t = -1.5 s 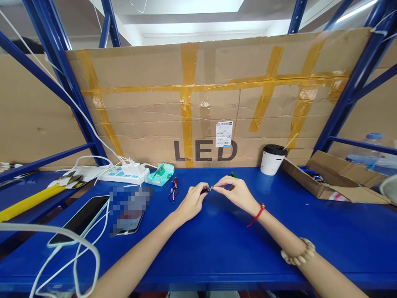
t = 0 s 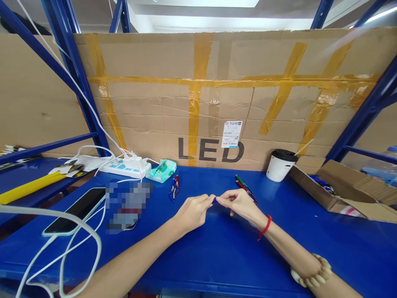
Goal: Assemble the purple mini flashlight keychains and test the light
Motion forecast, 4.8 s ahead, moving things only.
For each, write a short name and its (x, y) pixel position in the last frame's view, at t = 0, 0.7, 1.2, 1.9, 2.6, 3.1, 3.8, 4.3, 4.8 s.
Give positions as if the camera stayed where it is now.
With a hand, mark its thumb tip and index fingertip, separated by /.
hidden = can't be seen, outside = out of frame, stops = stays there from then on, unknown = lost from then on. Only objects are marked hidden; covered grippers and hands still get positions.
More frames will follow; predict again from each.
purple mini flashlight body: (213, 200) (216, 202) (215, 201) (217, 200) (211, 201) (211, 202) (210, 200) (213, 211) (214, 209)
left hand: (211, 203)/(217, 198) (216, 203)/(219, 213) (214, 203)/(221, 198) (215, 203)/(221, 198) (216, 202)/(220, 203) (215, 203)/(213, 204) (218, 200)/(217, 201) (219, 213)/(213, 214) (221, 210)/(217, 211)
right hand: (215, 199)/(217, 203) (221, 200)/(222, 201) (219, 199)/(222, 204) (220, 198)/(226, 211) (221, 200)/(220, 202) (216, 200)/(218, 206) (223, 198)/(220, 199) (219, 208)/(222, 212) (220, 207)/(220, 208)

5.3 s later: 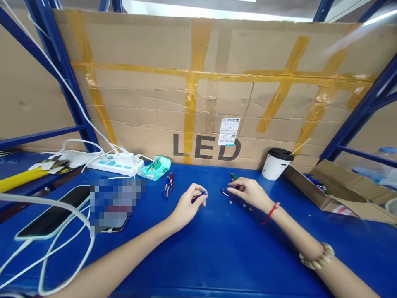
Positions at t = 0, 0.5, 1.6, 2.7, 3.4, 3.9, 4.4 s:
purple mini flashlight body: (200, 195) (200, 193) (217, 202) (214, 204) (211, 200) (212, 202) (214, 204)
small silver button battery: (251, 209) (251, 209) hidden hidden (246, 213) (227, 201) (222, 200)
left hand: (206, 193)/(205, 193) (208, 193)/(209, 194) (220, 206)/(218, 209) (217, 205)/(218, 206) (218, 201)/(216, 201) (223, 206)/(220, 203) (223, 207)/(223, 204)
right hand: (229, 188)/(230, 186) (244, 203)/(243, 199) (225, 196)/(222, 198) (223, 209)/(217, 207) (246, 215)/(248, 213) (230, 204)/(228, 204) (225, 201)/(224, 202)

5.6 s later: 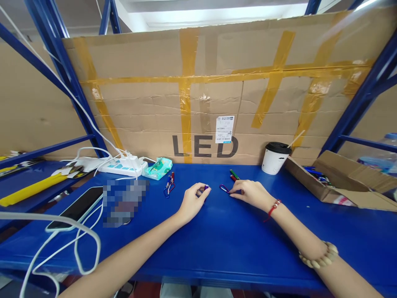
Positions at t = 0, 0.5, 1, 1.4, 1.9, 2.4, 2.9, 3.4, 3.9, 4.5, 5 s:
purple mini flashlight body: (202, 190) (198, 185) (195, 184) (200, 189) (203, 191) (202, 188) (196, 185) (190, 180) (182, 179) (192, 185) (194, 184)
left hand: (211, 189)/(211, 191) (203, 184)/(204, 185) (200, 184)/(203, 185) (208, 192)/(208, 191) (211, 194)/(209, 193) (208, 189)/(208, 189) (203, 182)/(204, 187) (194, 176)/(196, 181) (189, 176)/(185, 180) (200, 186)/(197, 190) (197, 181)/(199, 188)
right hand: (232, 194)/(230, 195) (227, 191)/(227, 190) (223, 190)/(225, 191) (223, 188)/(224, 190) (210, 187)/(208, 191) (214, 182)/(214, 184) (219, 187)/(219, 187) (224, 184)/(223, 186) (247, 180)/(248, 180) (240, 179)/(245, 181) (218, 180)/(220, 179)

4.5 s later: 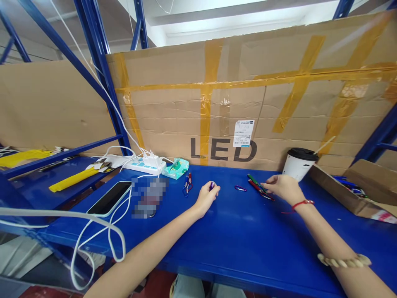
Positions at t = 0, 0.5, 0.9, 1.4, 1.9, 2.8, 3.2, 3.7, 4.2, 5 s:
purple mini flashlight body: (212, 185) (214, 184) (221, 186) (224, 188) (225, 189) (228, 198) (225, 192) (226, 194) stops
left hand: (221, 186)/(217, 191) (217, 182)/(219, 188) (224, 186)/(226, 187) (228, 189)/(230, 190) (228, 191)/(231, 191) (229, 200)/(229, 203) (227, 194)/(233, 193) (228, 194)/(233, 195) (231, 201)/(230, 202) (230, 196)/(232, 196)
right hand: (260, 184)/(265, 185) (238, 182)/(240, 182) (236, 183)/(236, 182) (233, 185)/(230, 185) (232, 189)/(231, 193) (232, 199)/(235, 203) (231, 192)/(234, 194) (233, 193)/(232, 194) (233, 197)/(234, 200) (231, 192)/(232, 196)

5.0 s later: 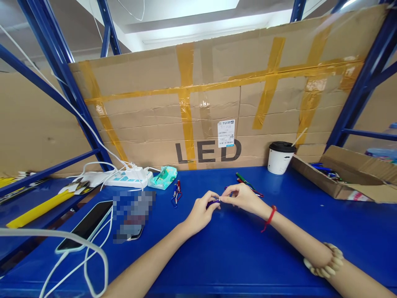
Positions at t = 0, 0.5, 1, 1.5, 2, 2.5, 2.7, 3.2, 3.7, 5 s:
left hand: (219, 202)/(221, 201) (220, 208)/(223, 205) (221, 207)/(224, 199) (224, 207)/(226, 205) (220, 210)/(224, 205) (217, 210)/(224, 205) (217, 206)/(221, 200) (218, 201)/(222, 195) (219, 200)/(221, 199) (220, 208)/(222, 208)
right hand: (219, 198)/(222, 201) (219, 206)/(224, 208) (219, 205)/(225, 208) (222, 204)/(228, 206) (221, 205)/(226, 214) (217, 204)/(225, 218) (216, 201)/(225, 215) (218, 198)/(225, 211) (221, 197)/(222, 196) (221, 204)/(223, 207)

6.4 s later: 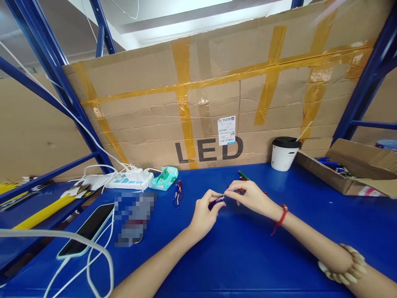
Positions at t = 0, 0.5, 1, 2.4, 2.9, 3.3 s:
purple mini flashlight body: (217, 200) (209, 195) hidden (206, 198) (217, 197) (213, 194)
purple carabiner with end cap: (229, 188) (229, 188) (215, 199) (223, 202) (225, 189) (223, 192)
left hand: (224, 201)/(223, 200) (216, 192)/(214, 191) unknown
right hand: (225, 192)/(225, 197) (234, 192)/(233, 192) (220, 198)/(220, 200) (219, 202)/(222, 210) (225, 189)/(220, 192) (223, 193)/(217, 192)

